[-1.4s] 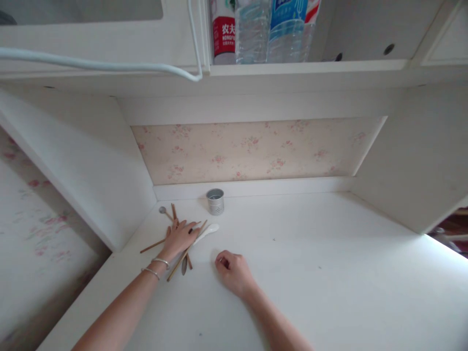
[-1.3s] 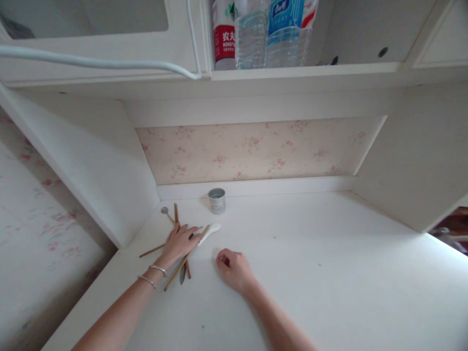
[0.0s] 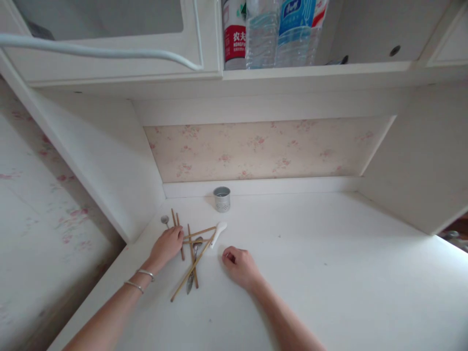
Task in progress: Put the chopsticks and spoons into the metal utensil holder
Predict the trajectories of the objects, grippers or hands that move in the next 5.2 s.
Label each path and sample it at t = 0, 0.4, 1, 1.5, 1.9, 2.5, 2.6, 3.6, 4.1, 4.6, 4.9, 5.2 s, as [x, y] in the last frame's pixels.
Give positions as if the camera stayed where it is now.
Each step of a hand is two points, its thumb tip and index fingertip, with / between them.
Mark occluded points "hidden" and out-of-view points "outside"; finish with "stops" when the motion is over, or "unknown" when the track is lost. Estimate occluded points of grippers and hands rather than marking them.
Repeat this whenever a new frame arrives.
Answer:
metal utensil holder: [222, 199] [222, 199] [222, 199] [222, 199] [222, 199] [222, 199] [222, 199] [222, 199] [222, 199] [221, 199] [221, 198] [222, 209]
white ceramic spoon: [219, 232] [219, 232] [219, 232] [219, 232] [217, 230] [195, 238] [194, 239] [201, 242] stops
round-bowled metal spoon: [167, 225] [159, 237] [153, 245] [158, 251] [158, 251] [145, 253] [143, 255] [138, 265] stops
oval metal spoon: [193, 265] [193, 265] [193, 265] [194, 281] [192, 278] [168, 298] [166, 300] [169, 280] [175, 269] stops
wooden chopstick: [197, 233] [192, 242] [189, 240] [192, 233] [188, 234] [167, 241] [166, 242] [153, 269] [148, 275] stops
wooden chopstick: [194, 266] [194, 266] [194, 266] [201, 263] [199, 264] [171, 284] [169, 284] [174, 278] [173, 268] stops
wooden chopstick: [193, 256] [193, 256] [193, 256] [197, 253] [194, 253] [171, 268] [169, 268] [173, 266] stops
wooden chopstick: [178, 235] [165, 236] [159, 242] [163, 249] [163, 249] [153, 249] [152, 250] [160, 261] stops
wooden chopstick: [179, 227] [180, 245] [181, 249] [181, 240] [181, 234] hidden hidden [166, 248] [168, 257] stops
left hand: [182, 232]/[183, 230] [178, 249]/[182, 245] [186, 253]/[186, 248] [211, 251]/[209, 237] [213, 239]/[214, 229] [188, 249]/[189, 240] [186, 249]/[187, 241] [183, 244]/[187, 237] [192, 262]/[201, 260] [218, 299]/[224, 305] [218, 298]/[223, 304] [219, 299]/[222, 308]
right hand: [227, 258]/[223, 260] [225, 258]/[222, 261] [224, 260]/[221, 262] [223, 260]/[221, 262] [224, 260]/[221, 262] [223, 260]/[221, 262] [223, 260]/[221, 262] [222, 246]/[222, 248] [219, 227]/[220, 219] unknown

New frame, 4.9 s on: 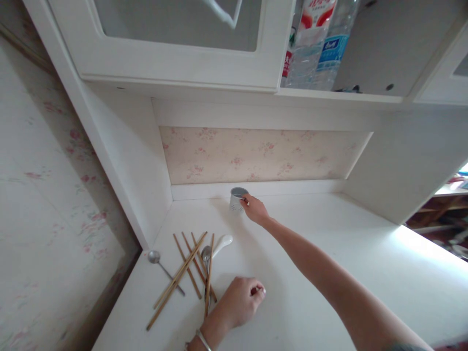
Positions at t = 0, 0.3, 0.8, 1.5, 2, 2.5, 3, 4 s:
metal utensil holder: [238, 200] [245, 210] [264, 245] [264, 251] stops
wooden chopstick: [177, 280] [177, 280] [177, 280] [177, 280] [177, 280] [185, 274] [220, 248] [265, 222]
left hand: [265, 291]/[266, 297] [265, 291]/[267, 300] [269, 287]/[266, 300] [264, 276]/[260, 285] [185, 273]/[180, 278] [188, 285]/[186, 285] [230, 255]/[225, 248] [267, 229]/[260, 228]
right hand: [242, 201]/[242, 200] [254, 211]/[252, 209] [281, 251]/[274, 246] [288, 251]/[283, 242] [285, 245]/[279, 239] stops

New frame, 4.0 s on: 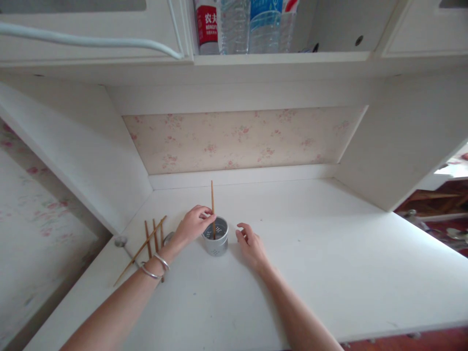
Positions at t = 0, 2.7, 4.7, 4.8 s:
wooden chopstick: [140, 252] [158, 193] [220, 213] [220, 213]
left hand: [215, 215]/[213, 215] [216, 252]/[215, 232] unknown
right hand: [239, 232]/[237, 227] [151, 197]/[152, 191] [212, 245]/[220, 216] [210, 251]/[217, 220]

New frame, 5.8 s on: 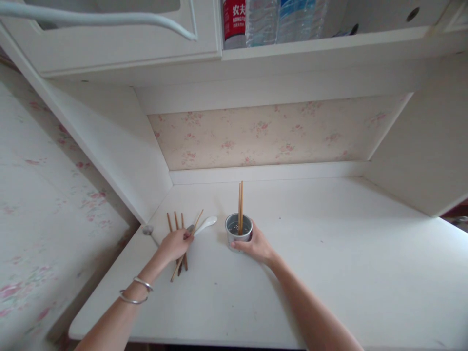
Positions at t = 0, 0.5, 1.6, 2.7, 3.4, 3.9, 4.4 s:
wooden chopstick: [187, 244] [215, 191] [238, 205] [239, 206] [231, 205] stops
left hand: [193, 236]/[192, 240] [217, 193]/[218, 193] [239, 210]/[239, 211] [238, 209]/[238, 212] [247, 241]/[237, 217] [243, 242]/[237, 220] [243, 245]/[236, 220]
right hand: [233, 245]/[237, 220] [233, 246]/[236, 220] [234, 246]/[238, 217] [234, 245]/[238, 217] [234, 246]/[235, 222] [232, 230]/[231, 222] [179, 240]/[178, 239]

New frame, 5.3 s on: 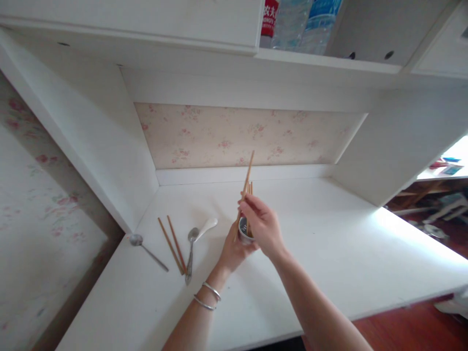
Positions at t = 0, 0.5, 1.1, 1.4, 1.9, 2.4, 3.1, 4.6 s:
metal utensil holder: [246, 232] [252, 231] [253, 230] [253, 230] [253, 230] [253, 229] [252, 230] [257, 235]
wooden chopstick: [244, 195] [260, 201] [255, 204] stops
left hand: [260, 242]/[248, 217] [264, 242]/[251, 218] [265, 240]/[251, 218] [265, 241]/[251, 218] [265, 240]/[252, 217] [265, 241]/[252, 217] [264, 241]/[250, 217] [173, 232]/[164, 238]
right hand: [242, 204]/[239, 196] [260, 206]/[256, 208] [257, 211]/[253, 214] [257, 211]/[253, 215] [258, 213]/[253, 214] [258, 213]/[254, 217] [259, 212]/[255, 217] [257, 241]/[251, 217]

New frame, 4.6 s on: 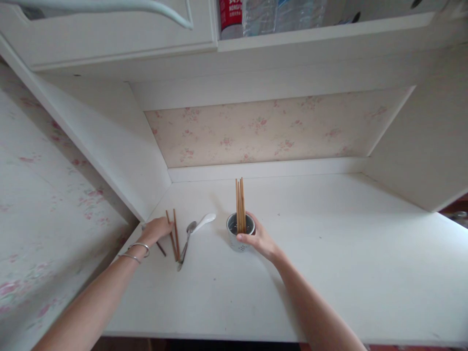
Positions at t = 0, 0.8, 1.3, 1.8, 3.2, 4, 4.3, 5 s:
wooden chopstick: [171, 235] [200, 187] [233, 201] [235, 204] [231, 205] stops
wooden chopstick: [177, 235] [177, 235] [177, 235] [177, 235] [177, 235] [162, 212] [222, 190] [248, 203]
left hand: [173, 223]/[168, 228] [196, 175]/[198, 182] [233, 199]/[233, 207] [236, 203]/[235, 210] [241, 236]/[238, 218] stops
right hand: [237, 238]/[238, 214] [238, 237]/[239, 214] [238, 238]/[239, 213] [238, 237]/[239, 212] [172, 238]/[173, 229] [164, 223]/[161, 211] [215, 198]/[216, 194] [245, 211]/[245, 212]

